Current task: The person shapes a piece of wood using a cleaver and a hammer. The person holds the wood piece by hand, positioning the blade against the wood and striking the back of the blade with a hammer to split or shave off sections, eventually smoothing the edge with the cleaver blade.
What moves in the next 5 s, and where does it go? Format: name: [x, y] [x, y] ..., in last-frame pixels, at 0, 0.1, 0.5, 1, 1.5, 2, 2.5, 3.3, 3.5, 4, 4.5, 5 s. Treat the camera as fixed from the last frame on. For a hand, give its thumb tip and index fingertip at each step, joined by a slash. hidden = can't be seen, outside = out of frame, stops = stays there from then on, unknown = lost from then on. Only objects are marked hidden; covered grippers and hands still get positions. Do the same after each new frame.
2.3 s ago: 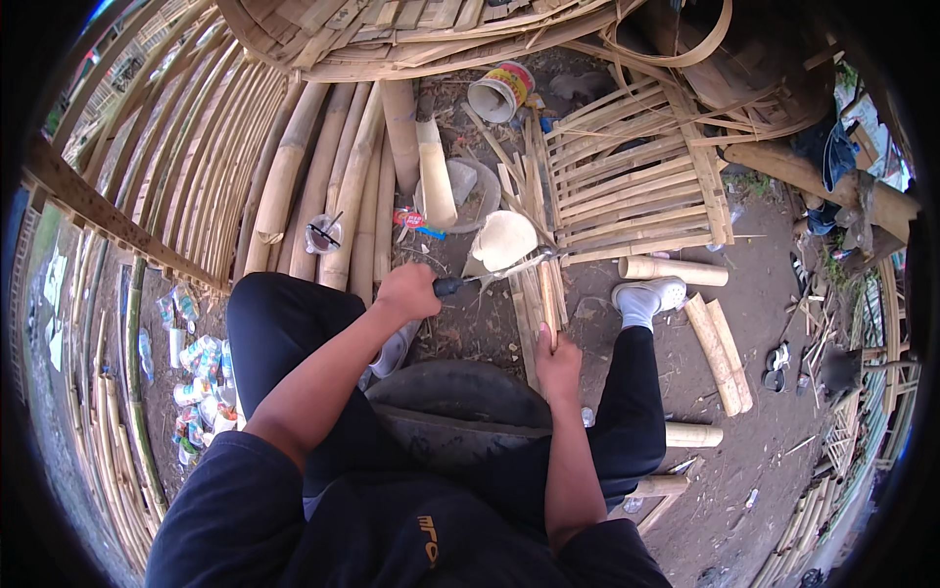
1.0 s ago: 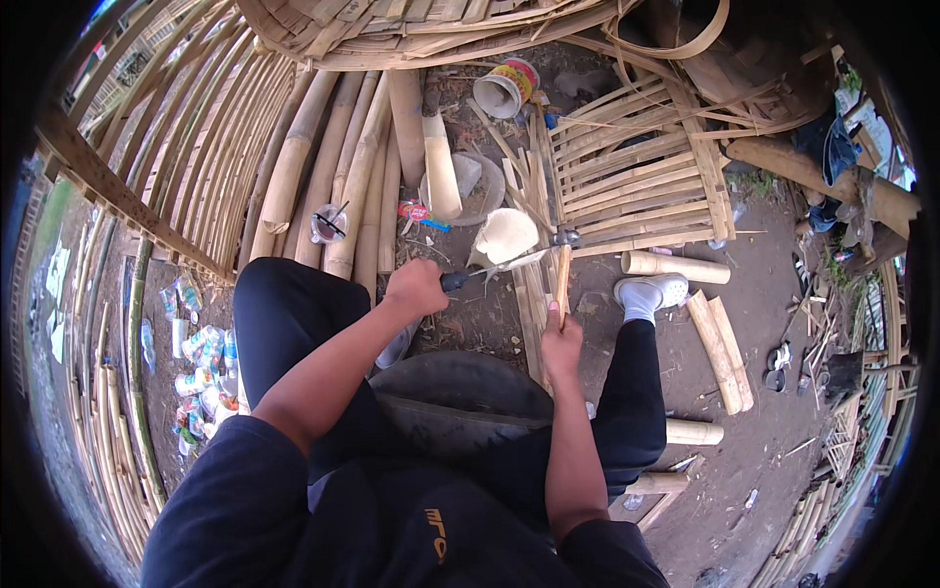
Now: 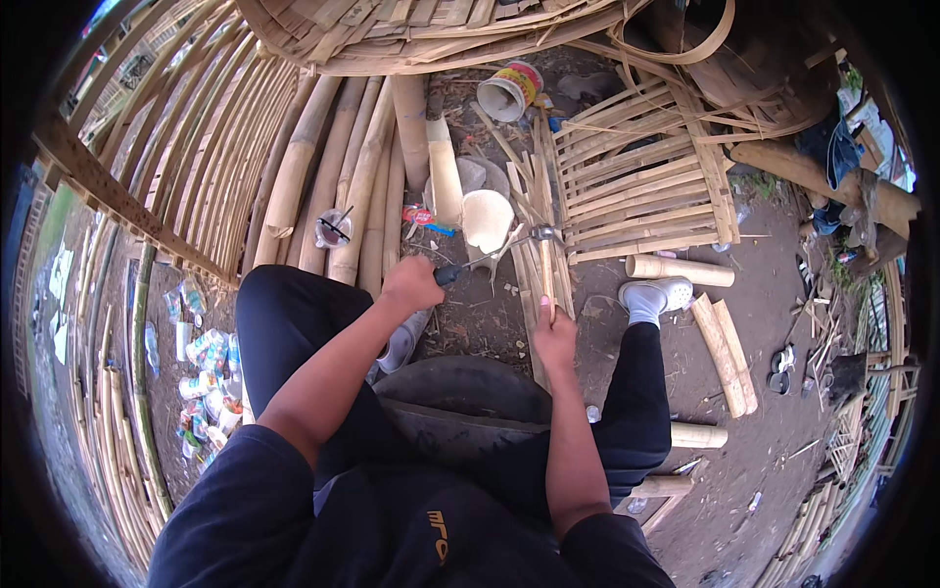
black-handled cleaver: [473, 265] [475, 264] [483, 263] [481, 267] [487, 274] [490, 269] [501, 263] [504, 272] [500, 270] [491, 241] stops
wooden-handled hammer: [546, 269] [547, 271] [629, 307] [547, 270] [577, 279] [545, 272] [595, 249] [572, 259] [650, 265] [578, 265] [560, 258] [734, 187]
wide split bamboo piece: [486, 225] [492, 227] [499, 224] [492, 229] [497, 241] [504, 233] [513, 224] [524, 241] [520, 236] [493, 207] stops
left hand: [431, 289]/[430, 280] [433, 289]/[432, 281] [437, 289]/[434, 282] [437, 293]/[435, 286] [440, 299]/[436, 290] [450, 294]/[447, 287] [458, 289]/[454, 282] [463, 296]/[458, 288] [462, 300]/[455, 291] [447, 268]/[444, 262] [443, 278]/[440, 273] [440, 278]/[439, 274]
right hand: [545, 299]/[544, 321] [544, 299]/[543, 322] [573, 303]/[563, 318] [546, 298]/[544, 326] [565, 301]/[555, 323] [543, 297]/[542, 323] [586, 286]/[576, 315] [567, 291]/[562, 313] [597, 288]/[578, 300] [573, 292]/[569, 316] [555, 286]/[554, 316] [683, 233]/[656, 254]

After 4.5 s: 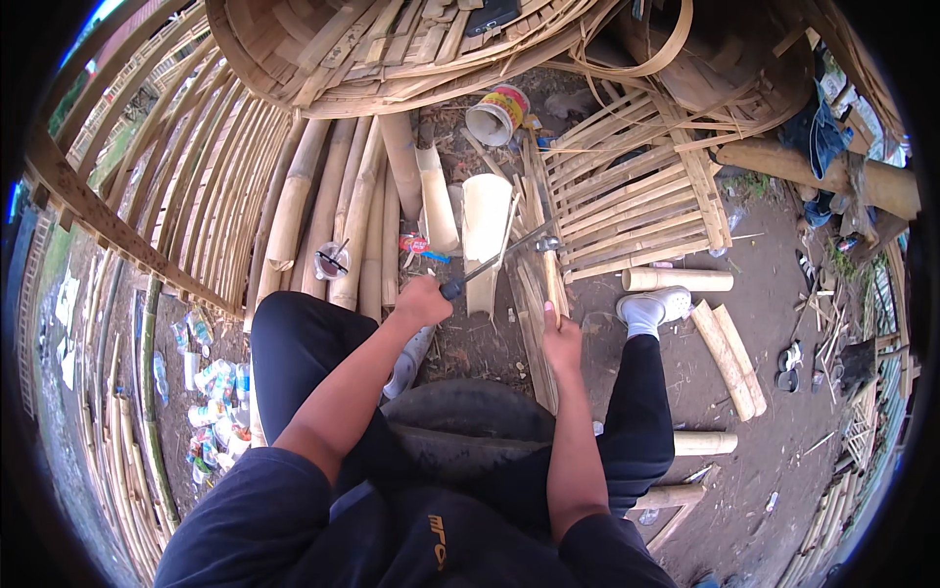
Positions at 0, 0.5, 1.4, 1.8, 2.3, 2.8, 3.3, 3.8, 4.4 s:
black-handled cleaver: [480, 270] [481, 270] [486, 275] [483, 285] [487, 304] [492, 322] [481, 285] [469, 281] [491, 317]
wooden-handled hammer: [552, 276] [712, 191] [569, 254] [541, 305] [756, 189] [590, 281] [681, 322] [622, 199] [560, 288]
wide split bamboo piece: [485, 235] [486, 236] [483, 242] [488, 242] [508, 261] [527, 279] [472, 242] [445, 233] [518, 257]
thin bamboo strip: hidden hidden hidden [517, 245] [530, 279] [547, 299] [503, 231] [520, 255] [539, 282]
left hand: [439, 303]/[437, 298] [437, 303]/[435, 299] [445, 317]/[442, 310] [449, 319]/[445, 312] [448, 330]/[446, 325] [456, 341]/[452, 335] [445, 330]/[441, 324] [435, 322]/[430, 318] [453, 336]/[449, 331]
right hand: [549, 305]/[551, 334] [663, 243]/[639, 266] [578, 295]/[578, 320] [546, 324]/[553, 340] [715, 238]/[684, 261] [590, 308]/[587, 334] [621, 311]/[611, 303] [622, 249]/[622, 279] [559, 310]/[563, 333]

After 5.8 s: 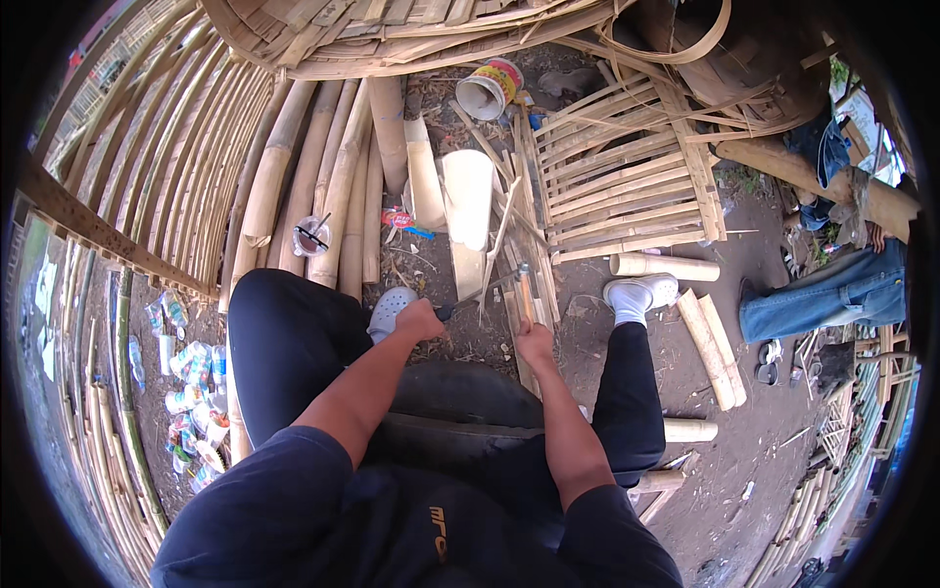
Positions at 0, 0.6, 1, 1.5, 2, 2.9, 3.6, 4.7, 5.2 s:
black-handled cleaver: [470, 298] [462, 311] [454, 312] [455, 310] [451, 321] [448, 315] [434, 331] [427, 328] [461, 289]
wooden-handled hammer: [527, 297] [609, 250] [547, 259] [528, 279] [513, 280] [521, 299] [550, 236] [582, 273] [566, 282]
wide split bamboo piece: [468, 216] [475, 226] [483, 209] [468, 207] [486, 223] [465, 206] [490, 219] [506, 254] [521, 248]
thin bamboo strip: [499, 240] [505, 248] [505, 232] [492, 227] [511, 250] [491, 219] [510, 250] [522, 266] [539, 255]
left hand: [444, 332]/[426, 320] [439, 336]/[425, 329] [437, 339]/[421, 335] [428, 338]/[417, 334] [425, 347]/[417, 342] [426, 349]/[413, 344] [416, 359]/[410, 354] [408, 356]/[407, 345] [428, 323]/[417, 320]
right hand: [527, 311]/[532, 326] [573, 274]/[563, 291] [550, 290]/[555, 310] [531, 304]/[533, 325] [519, 300]/[528, 317] [528, 319]/[533, 343] [516, 266]/[526, 265] [553, 278]/[553, 290] [541, 285]/[541, 299]

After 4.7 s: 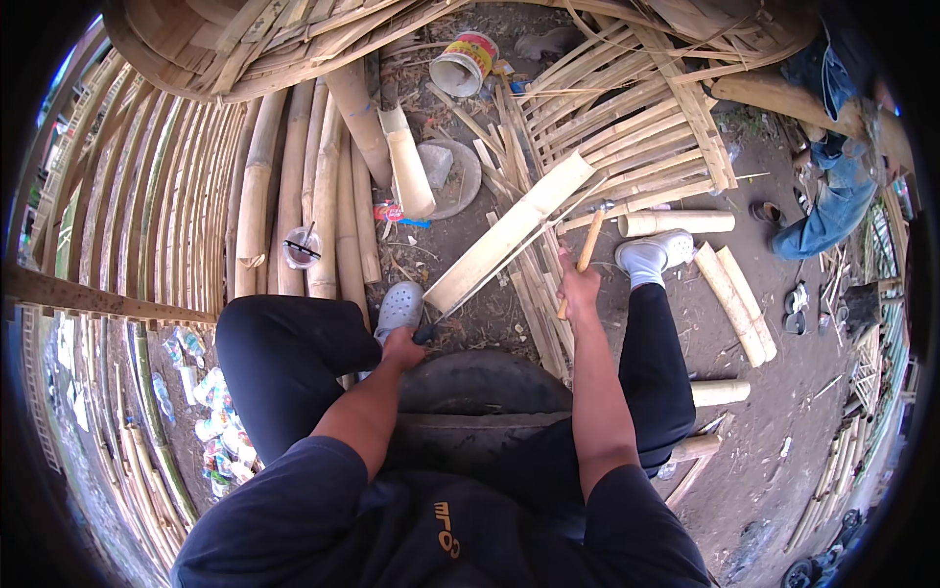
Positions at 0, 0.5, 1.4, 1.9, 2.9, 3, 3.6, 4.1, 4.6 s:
black-handled cleaver: [439, 318] [466, 274] [447, 221] [454, 183] [481, 163] [473, 159] [438, 148] [342, 194] [356, 180]
wooden-handled hammer: [589, 243] [569, 248] [544, 236] [546, 253] [549, 306] stops
wide split bamboo piece: [511, 229] [524, 222] [524, 222] [530, 224] [519, 247] [516, 246] [497, 224] [415, 210] [417, 227]
thin bamboo strip: [529, 240] [543, 227] [543, 227] [552, 224] [571, 249] [576, 247] [657, 264] [729, 311] [602, 240]
left hand: [424, 348]/[422, 337] [435, 314]/[424, 313] [468, 236]/[457, 241] [477, 213]/[464, 223] [499, 221]/[483, 202] [490, 220]/[479, 202] [459, 200]/[451, 193] [373, 181]/[368, 177] [388, 196]/[383, 194]
right hand: [562, 250]/[564, 263] [551, 258]/[553, 273] [533, 230]/[552, 234] [538, 247]/[544, 240] [551, 300]/[563, 280] [557, 298]/[569, 276] [628, 281]/[640, 264] [730, 305]/[740, 302] [596, 262]/[604, 246]

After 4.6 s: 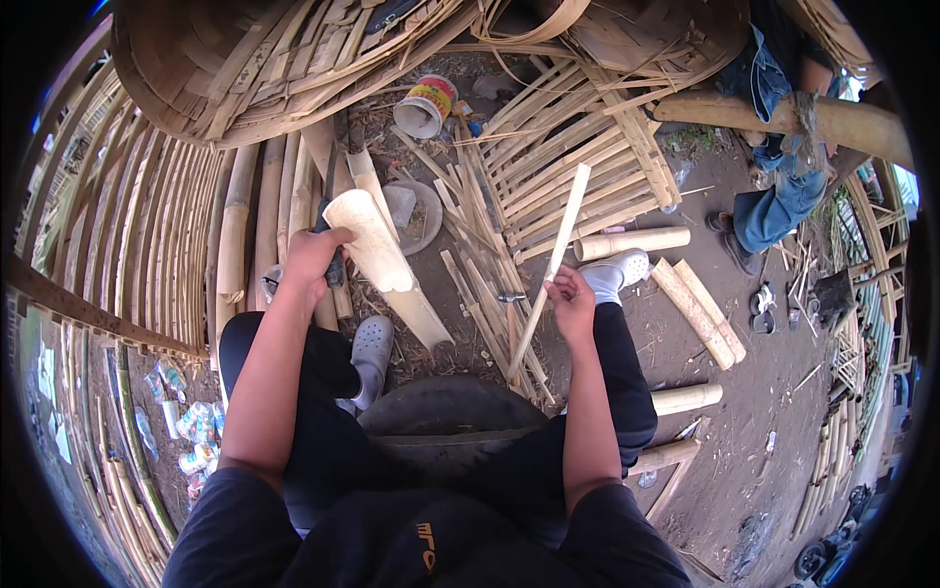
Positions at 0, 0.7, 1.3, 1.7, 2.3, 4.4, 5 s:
black-handled cleaver: [327, 220] [347, 201] [377, 210] [390, 218] [377, 222] [395, 226] [392, 220]
wide split bamboo piece: [382, 262] [392, 259] [413, 272] [416, 285] [440, 244] [432, 207] [400, 199]
thin bamboo strip: [554, 265] [477, 182] [344, 185] stops
left hand: [355, 235]/[351, 233] [373, 234]/[368, 240] [399, 251]/[391, 254] [411, 261]/[400, 263] [393, 258]/[390, 252] [382, 257]/[397, 281] [378, 254]/[389, 278]
right hand: [550, 285]/[557, 270] [520, 138]/[531, 123] [448, 247]/[451, 228] [451, 261]/[456, 255] [480, 235]/[484, 246] [457, 214]/[462, 213] [515, 352]/[531, 352]

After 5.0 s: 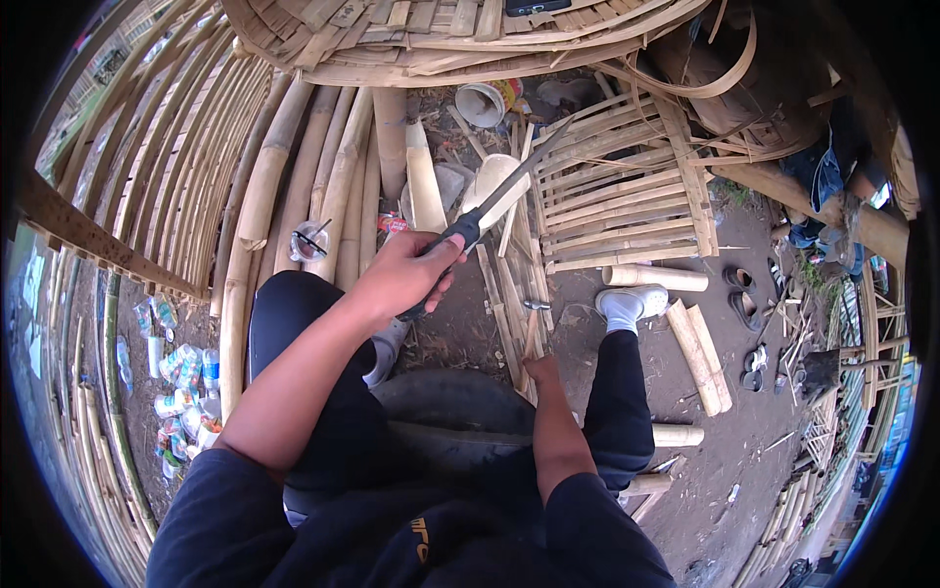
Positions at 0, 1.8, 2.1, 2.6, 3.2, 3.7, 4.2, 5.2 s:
black-handled cleaver: [482, 210] [479, 195] [479, 187] [480, 199] [454, 174] [471, 195] [451, 195] [459, 209]
wooden-handled hammer: [532, 332] [687, 258] [900, 345] [636, 143] [577, 234] [791, 314] [583, 251] hidden
wide split bamboo piece: [495, 191] [484, 202] [476, 198] [484, 199] [458, 188] [473, 195] [456, 194] [461, 201]
left hand: [461, 241]/[461, 267] [447, 263]/[432, 256] [435, 260]/[428, 251] [436, 263]/[432, 255] [424, 241]/[418, 242] [421, 256]/[415, 253] [400, 259]/[396, 254] [397, 260]/[391, 257]
right hand: [527, 358]/[541, 361] [639, 282]/[622, 298] [830, 321]/[780, 252] [632, 235]/[622, 270] [586, 283]/[588, 319] [694, 308]/[659, 288] [597, 315]/[596, 347] [830, 373]/[766, 330]

